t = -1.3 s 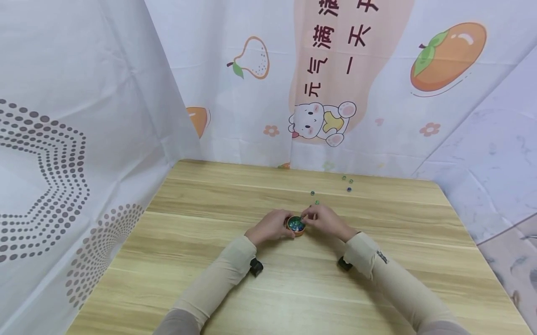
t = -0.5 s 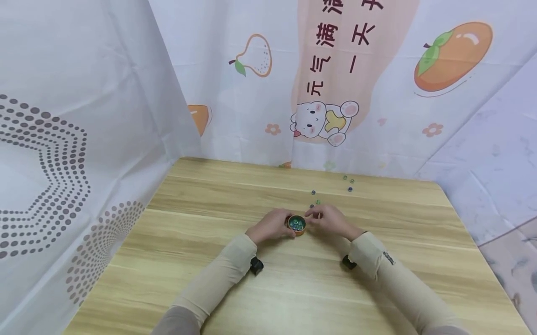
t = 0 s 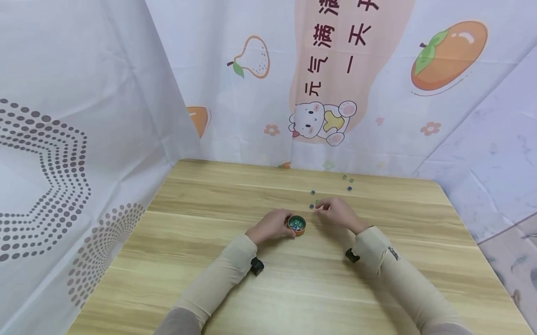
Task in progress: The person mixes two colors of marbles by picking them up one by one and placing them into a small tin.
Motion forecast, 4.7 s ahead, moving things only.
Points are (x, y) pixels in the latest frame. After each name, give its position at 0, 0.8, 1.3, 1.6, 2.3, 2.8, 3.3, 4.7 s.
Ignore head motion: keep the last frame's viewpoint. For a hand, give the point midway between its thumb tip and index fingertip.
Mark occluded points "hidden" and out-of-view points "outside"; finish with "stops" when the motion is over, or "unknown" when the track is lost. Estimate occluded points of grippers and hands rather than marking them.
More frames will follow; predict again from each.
light green glass marble: (317, 202) (317, 202) (317, 202) (319, 201) (320, 203) (320, 203) (315, 206) (301, 222)
right hand: (314, 212) (323, 202) (319, 204) (317, 203) (320, 206) (318, 205) (314, 208) (300, 226)

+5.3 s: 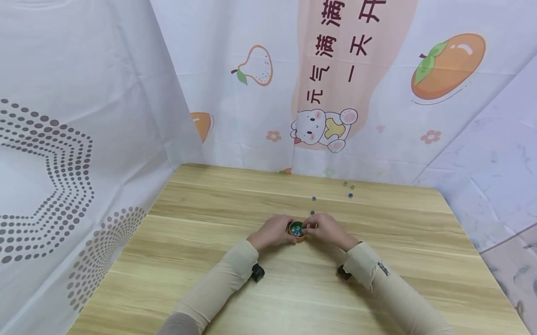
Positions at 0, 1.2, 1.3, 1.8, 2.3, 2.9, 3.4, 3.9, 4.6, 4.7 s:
blue glass marble: (312, 212) hidden hidden (312, 212) (313, 212) (312, 213) (309, 216) (306, 218) (302, 222) (303, 222)
right hand: (301, 232) (311, 216) (311, 216) (312, 215) (311, 216) (310, 216) (308, 219) (305, 221) (301, 225) (300, 226)

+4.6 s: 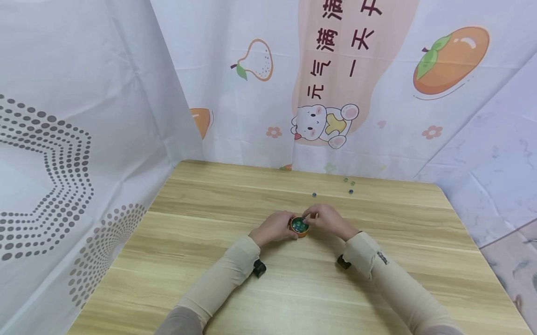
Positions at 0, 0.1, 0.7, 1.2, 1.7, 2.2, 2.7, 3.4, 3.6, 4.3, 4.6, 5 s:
right hand: (302, 222) (301, 222) (303, 222) (305, 219) (309, 213) (315, 201) (316, 198) (314, 195) (314, 196) (315, 198) stops

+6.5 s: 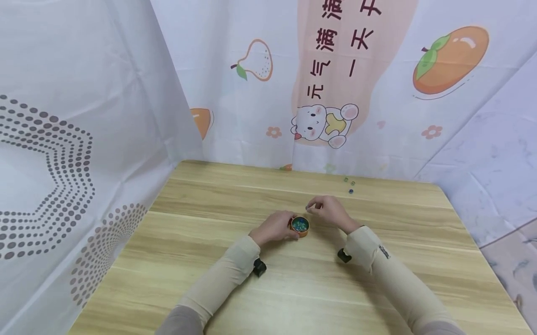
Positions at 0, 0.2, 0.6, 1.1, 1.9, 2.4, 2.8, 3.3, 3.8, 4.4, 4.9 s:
blue-green glass marble: (306, 207) (306, 210) (305, 217) (304, 221) hidden hidden hidden hidden hidden hidden hidden
right hand: (307, 211) (306, 213) (305, 220) (302, 226) (304, 220) (309, 212) (316, 204) (328, 198) (335, 195) (346, 190) (351, 190)

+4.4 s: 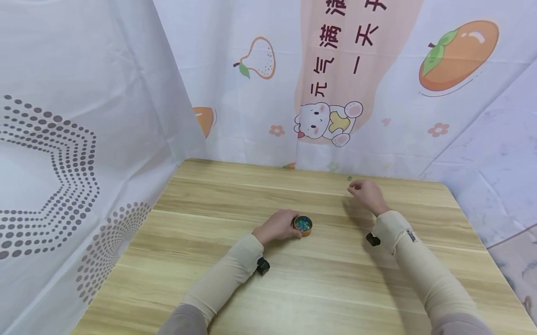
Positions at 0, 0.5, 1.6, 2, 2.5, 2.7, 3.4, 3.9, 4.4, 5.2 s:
dark blue glass marble: hidden hidden (354, 190) (353, 190) (348, 187) (346, 187) (340, 184) (335, 187) (329, 193) (317, 208)
right hand: (349, 189) (355, 189) (354, 192) (353, 193) (348, 191) (347, 189) (341, 187) (336, 190) (329, 195) (317, 211)

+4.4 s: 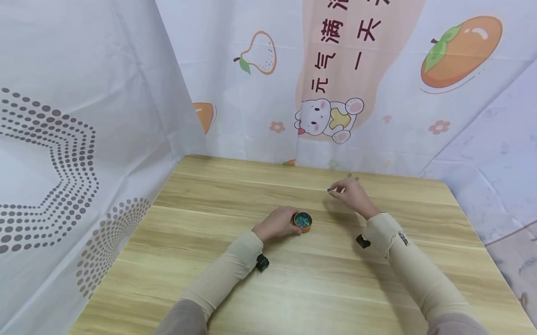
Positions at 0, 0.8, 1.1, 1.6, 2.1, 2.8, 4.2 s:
dark blue glass marble: (329, 190) (317, 205) (314, 209) (309, 215) (309, 216) (309, 219) hidden
right hand: (329, 192) (317, 208) (313, 212) (309, 219) (309, 221) (312, 217) (337, 186)

